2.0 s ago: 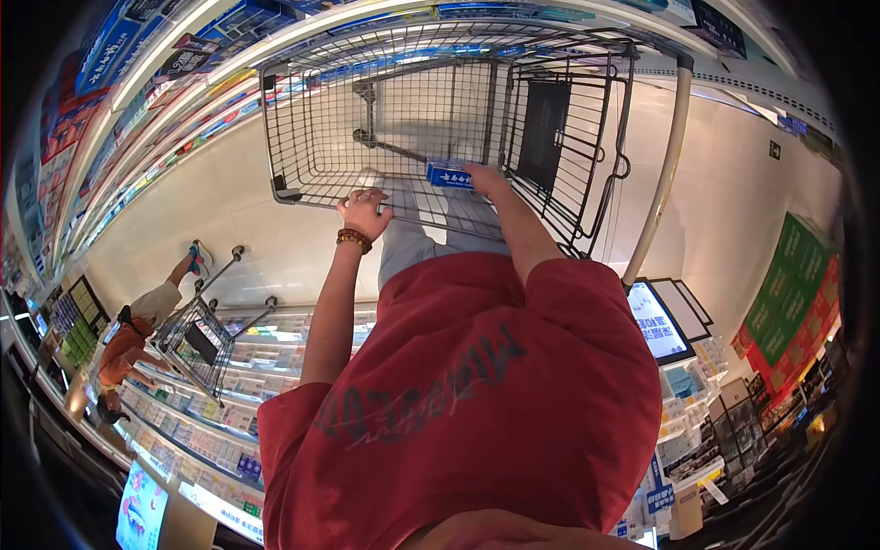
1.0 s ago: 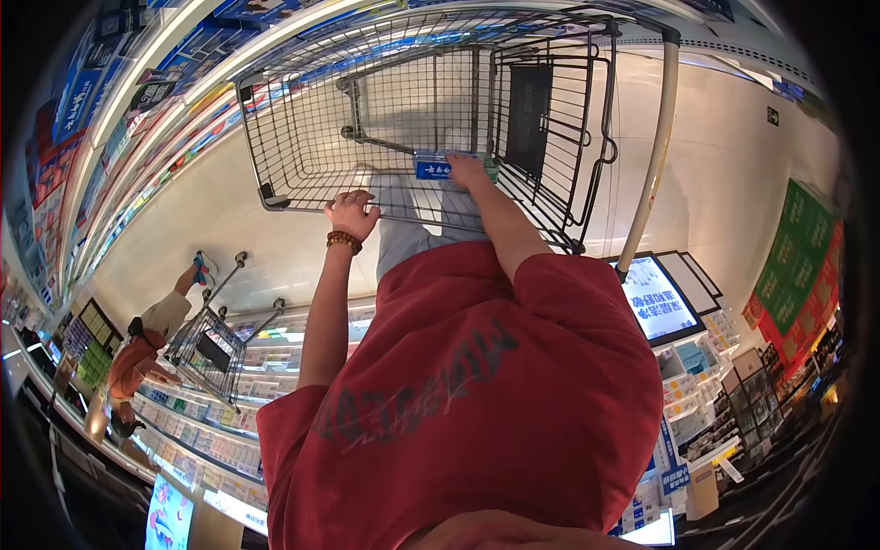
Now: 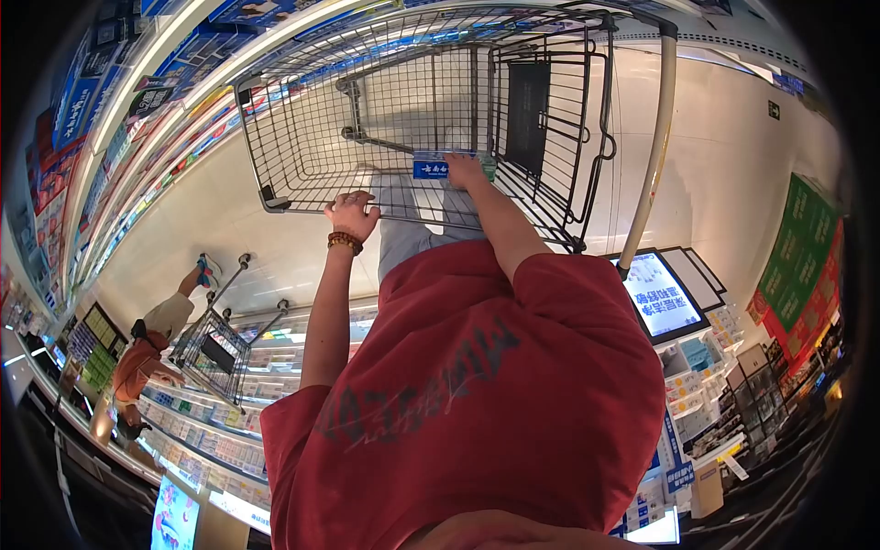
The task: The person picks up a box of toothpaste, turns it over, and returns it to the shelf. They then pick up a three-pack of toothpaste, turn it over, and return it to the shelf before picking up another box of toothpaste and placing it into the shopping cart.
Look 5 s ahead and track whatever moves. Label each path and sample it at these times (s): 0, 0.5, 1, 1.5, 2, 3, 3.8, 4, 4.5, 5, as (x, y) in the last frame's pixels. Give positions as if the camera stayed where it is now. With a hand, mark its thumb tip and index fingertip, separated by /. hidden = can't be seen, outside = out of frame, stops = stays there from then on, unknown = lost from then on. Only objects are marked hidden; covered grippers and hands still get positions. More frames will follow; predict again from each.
blue and green toothpaste box: (451, 166) (453, 167) (647, 264) (647, 264) (647, 264) (647, 264) (647, 264) (647, 264) (647, 264) hidden
purple and white toothpaste box: hidden hidden hidden hidden hidden hidden hidden hidden (687, 135) (655, 377)
wire shopping cart: (429, 115) (432, 117) (433, 124) (421, 147) (448, 156) (598, 153) (597, 148) (587, 142) (603, 178) (603, 178)
left hand: (373, 211)/(371, 200) (375, 210)/(372, 199) (375, 210)/(373, 206) (380, 207)/(370, 208) (406, 210)/(390, 207) (539, 215)/(509, 210) (502, 217)/(485, 200) (492, 215)/(479, 199) (509, 198)/(489, 172) (593, 408)/(579, 358)
right hand: (451, 175)/(446, 155) (453, 175)/(449, 154) (470, 130)/(481, 142) (629, 217)/(650, 221) (651, 225)/(661, 229) (730, 220)/(728, 227) unknown

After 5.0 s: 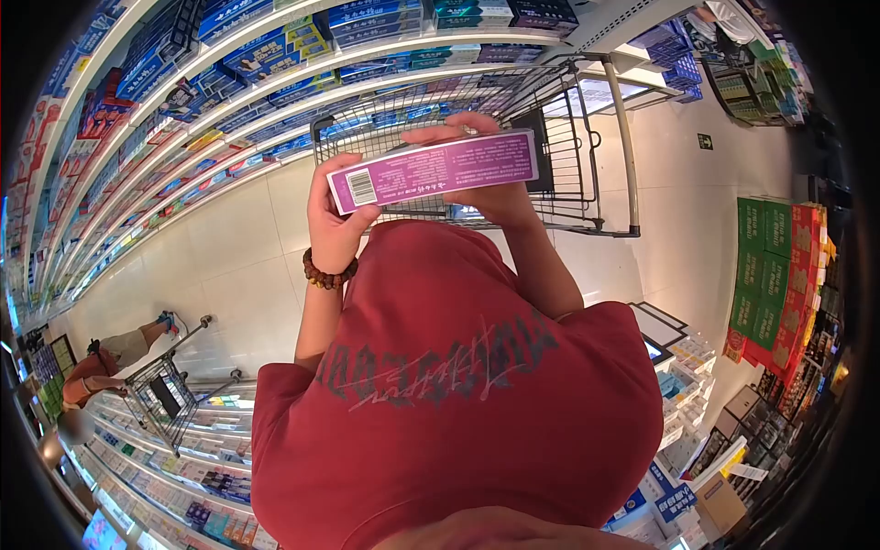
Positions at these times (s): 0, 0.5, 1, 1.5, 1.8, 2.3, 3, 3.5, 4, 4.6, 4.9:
purple and white toothpaste box: (433, 169) (424, 184) (427, 245) (439, 265) (437, 270) (435, 274) (438, 278) (438, 279) (438, 280) (433, 271) (432, 269)
left hand: (381, 206)/(353, 157) (404, 276)/(411, 241) (383, 262)/(325, 171) (393, 284)/(372, 219) (391, 286)/(373, 222) (391, 289)/(375, 230) (394, 292)/(377, 235) (394, 293)/(378, 236) (393, 292)/(375, 233) (385, 280)/(365, 223) (385, 280)/(365, 221)
right hand: (442, 193)/(446, 120) (412, 156)/(383, 147) (386, 211)/(356, 217) (403, 235)/(371, 239) (404, 237)/(374, 243) (401, 241)/(373, 244) (403, 245)/(375, 244) (402, 244)/(375, 245) (401, 244)/(374, 245) (395, 236)/(366, 238) (395, 237)/(370, 235)

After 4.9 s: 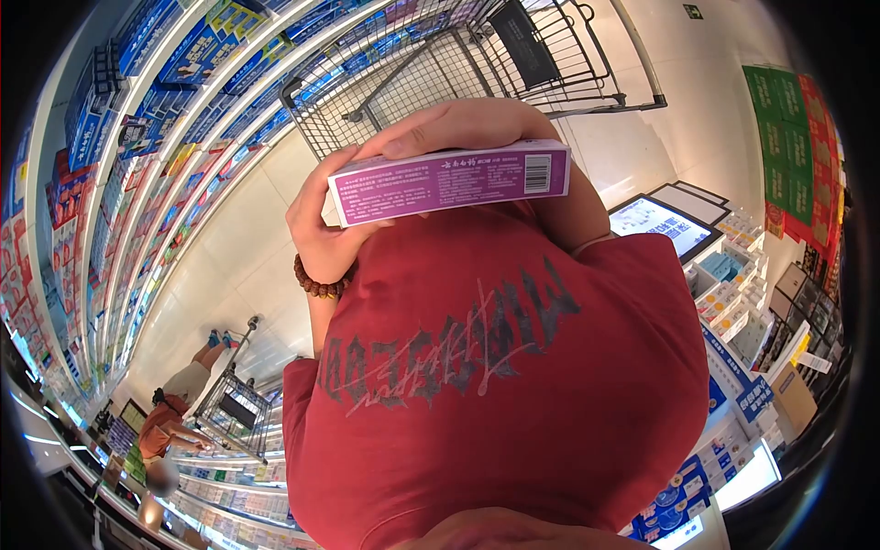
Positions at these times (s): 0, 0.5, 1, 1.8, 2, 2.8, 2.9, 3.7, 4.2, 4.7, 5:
purple and white toothpaste box: (450, 181) (450, 181) (450, 181) (447, 185) (445, 186) (323, 126) (323, 127) (395, 108) (437, 120) (470, 93) (477, 97)
left hand: (397, 213)/(351, 153) (398, 214)/(349, 153) (398, 215)/(347, 153) (396, 218)/(347, 158) (393, 221)/(347, 162) (289, 155)/(299, 145) (289, 150)/(300, 141) (388, 84)/(401, 86) (413, 104)/(428, 105) (421, 133)/(426, 140) (416, 128)/(421, 136)
right hand: (387, 153)/(360, 166) (386, 155)/(361, 168) (386, 155)/(361, 165) (380, 159)/(359, 171) (379, 163)/(356, 174) (393, 73)/(417, 56) (404, 82)/(411, 51) (404, 127)/(369, 93) (447, 113)/(429, 92) (467, 93)/(458, 86) (473, 96)/(468, 94)

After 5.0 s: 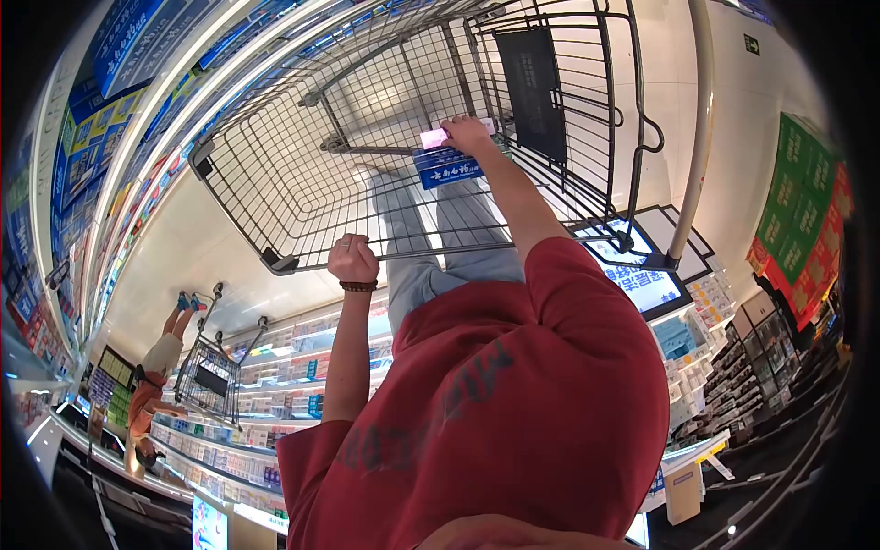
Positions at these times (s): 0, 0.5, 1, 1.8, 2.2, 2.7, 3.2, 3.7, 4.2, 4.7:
purple and white toothpaste box: (457, 133) (459, 140) (448, 167) (448, 167) hidden hidden hidden hidden hidden hidden
purple and white toothpaste box: hidden hidden hidden (241, 19) (439, 132) (454, 136) (453, 137) (450, 133) (449, 148) (449, 148)
wire shopping cart: (415, 135) (415, 124) (416, 118) (409, 126) (409, 127) (411, 123) (409, 122) (409, 121) (411, 114) hidden

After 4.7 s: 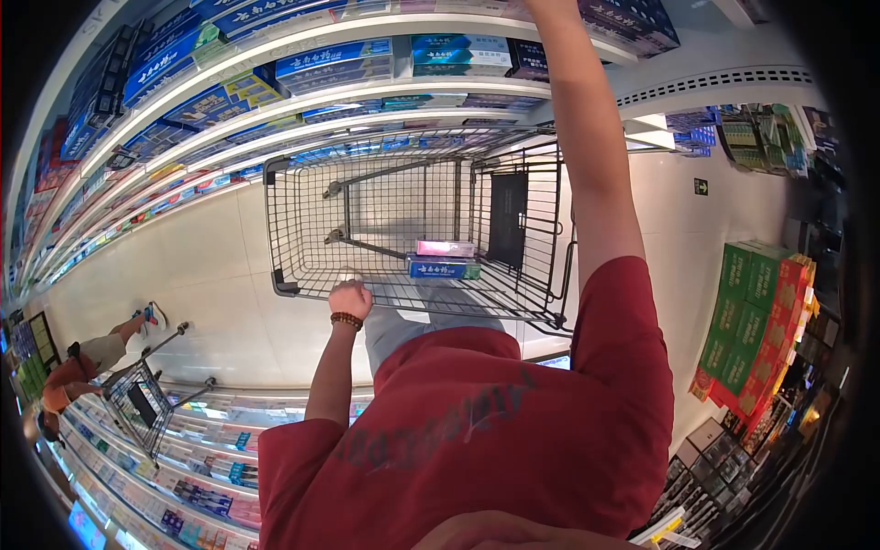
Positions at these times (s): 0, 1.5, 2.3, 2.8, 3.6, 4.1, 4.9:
wire shopping cart: hidden (420, 226) (421, 225) (421, 223) (428, 217) (429, 227) (410, 244)

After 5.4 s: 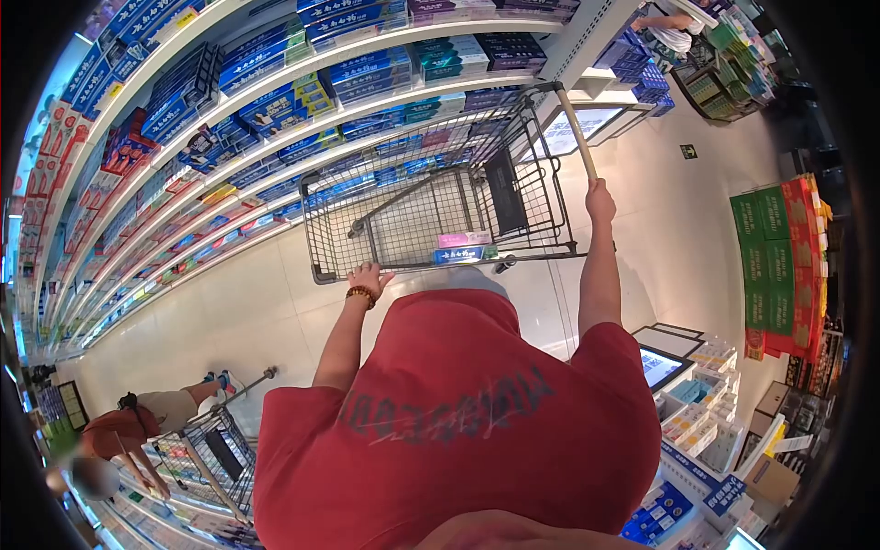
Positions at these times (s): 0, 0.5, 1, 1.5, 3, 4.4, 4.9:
large blue toothpaste multipack: (371, 67) (371, 67) (371, 67) (371, 67) (278, 106) (355, 184) (309, 171)
wire shopping cart: (437, 199) (430, 195) (426, 187) (423, 181) (380, 178) (353, 139) (353, 139)
left hand: (393, 274)/(377, 267) (389, 270)/(376, 264) (389, 263)/(375, 260) (389, 259)/(375, 255) (328, 257)/(326, 247) (288, 188)/(302, 173) (238, 195)/(237, 177)
right hand: (592, 179)/(596, 185) (590, 180)/(598, 178) (490, 122)/(489, 105) (382, 81)/(373, 59) (295, 99)/(285, 84) (380, 136)/(347, 128) (397, 137)/(378, 136)

